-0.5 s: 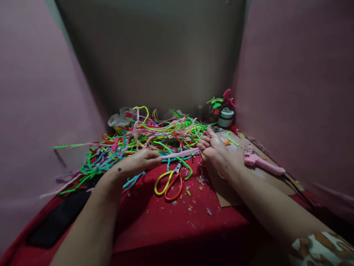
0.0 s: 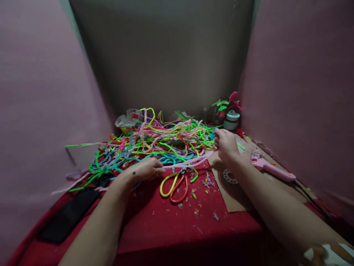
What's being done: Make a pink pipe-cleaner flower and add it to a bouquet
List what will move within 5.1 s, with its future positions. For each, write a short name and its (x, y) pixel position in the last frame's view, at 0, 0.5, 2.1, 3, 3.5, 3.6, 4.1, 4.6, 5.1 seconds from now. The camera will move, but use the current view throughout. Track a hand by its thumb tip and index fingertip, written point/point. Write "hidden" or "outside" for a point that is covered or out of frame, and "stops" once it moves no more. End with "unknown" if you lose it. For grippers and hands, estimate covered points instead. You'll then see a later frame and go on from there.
pale lilac-pink pipe cleaners: (187, 163) (176, 166) (171, 164) (181, 176) stops
left hand: (170, 171)/(157, 177) (171, 163)/(162, 172) (153, 167)/(143, 173) (142, 136)/(138, 131) (133, 136)/(133, 138) (133, 137)/(132, 136) (157, 147)/(159, 137) (156, 152)/(157, 148) (156, 145)/(155, 141)
right hand: (215, 129)/(217, 133) (176, 169)/(173, 164) (196, 161)/(202, 167) (193, 178)/(200, 170) (188, 153)/(187, 154) (180, 144)/(176, 143) (171, 151)/(166, 150) (176, 155)/(167, 153) (169, 150)/(165, 149)

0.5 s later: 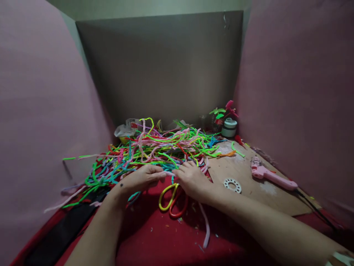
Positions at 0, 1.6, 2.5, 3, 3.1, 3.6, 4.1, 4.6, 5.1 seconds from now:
pale lilac-pink pipe cleaners: (176, 174) (171, 173) (181, 186) stops
left hand: (170, 173)/(161, 182) (152, 177)/(141, 184) (141, 145)/(137, 140) (131, 146)/(132, 147) (132, 146)/(131, 146) (156, 156)/(158, 145) (155, 161)/(156, 157) (155, 154)/(154, 150) (152, 155)/(150, 156)
right hand: (175, 178)/(172, 173) (195, 170)/(202, 175) (193, 188)/(199, 179) (187, 162)/(186, 163) (179, 153)/(175, 152) (170, 160)/(165, 159) (175, 164)/(166, 162) (168, 158)/(164, 158) (171, 160)/(166, 159)

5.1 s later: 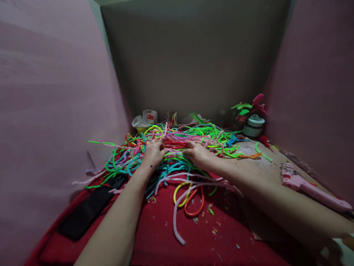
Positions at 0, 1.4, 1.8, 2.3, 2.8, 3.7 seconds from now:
left hand: (168, 149)/(166, 150) (166, 147)/(165, 145) (167, 146)/(167, 140) (167, 149)/(166, 148) (167, 149)/(165, 146) (170, 150)/(167, 143)
right hand: (188, 156)/(182, 154) (175, 137)/(174, 130) (176, 152)/(174, 149) (175, 142)/(175, 141) (179, 141)/(178, 145) (176, 136)/(177, 136)

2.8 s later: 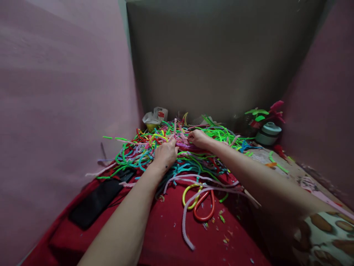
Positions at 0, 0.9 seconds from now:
right hand: (189, 141)/(188, 144) (188, 135)/(189, 135)

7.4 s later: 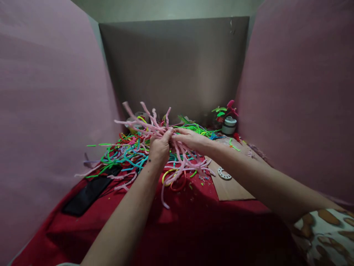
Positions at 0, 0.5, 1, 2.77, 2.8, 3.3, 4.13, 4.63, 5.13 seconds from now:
pale lilac-pink pipe cleaners: (180, 171) (180, 171) (180, 171) hidden hidden (179, 170) (174, 117) (178, 82) hidden
bundle of crinkled pink pipe cleaners: (167, 137) (166, 142) (166, 146) (185, 157) (188, 157) (211, 147) (214, 146) (211, 149) (208, 150)
left hand: (176, 130)/(172, 133) (173, 133)/(171, 140) (160, 129)/(160, 138) (185, 136)/(181, 142) (187, 139)/(183, 140) (179, 176)/(179, 165) (170, 116)/(168, 119) (173, 84)/(170, 84) (160, 128)/(159, 130)
right hand: (173, 142)/(171, 141) (180, 159)/(180, 159) (182, 158)/(184, 163) unknown

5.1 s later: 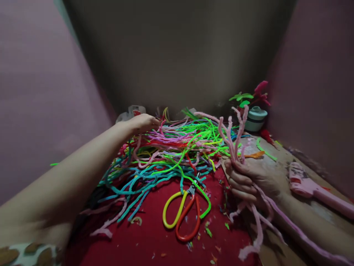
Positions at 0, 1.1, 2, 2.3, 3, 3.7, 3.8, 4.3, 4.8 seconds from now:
bundle of crinkled pink pipe cleaners: (238, 170) (237, 170) (236, 170) (234, 169) (222, 175) (187, 165) (191, 170) (289, 171) (231, 163)
left hand: (159, 128)/(158, 130) (156, 127)/(160, 124) (154, 154)/(148, 160) (152, 155)/(148, 157) (153, 165)/(157, 160) (168, 156)/(174, 147) (168, 155)/(176, 145) (166, 152)/(173, 143) (185, 154)/(183, 162)
right hand: (233, 165)/(228, 169) (229, 161)/(229, 166) (230, 165)/(228, 164) (230, 166)/(226, 165) (215, 170)/(214, 171) (180, 168)/(179, 158) (186, 175)/(184, 164) (311, 179)/(291, 160) (223, 159)/(223, 150)

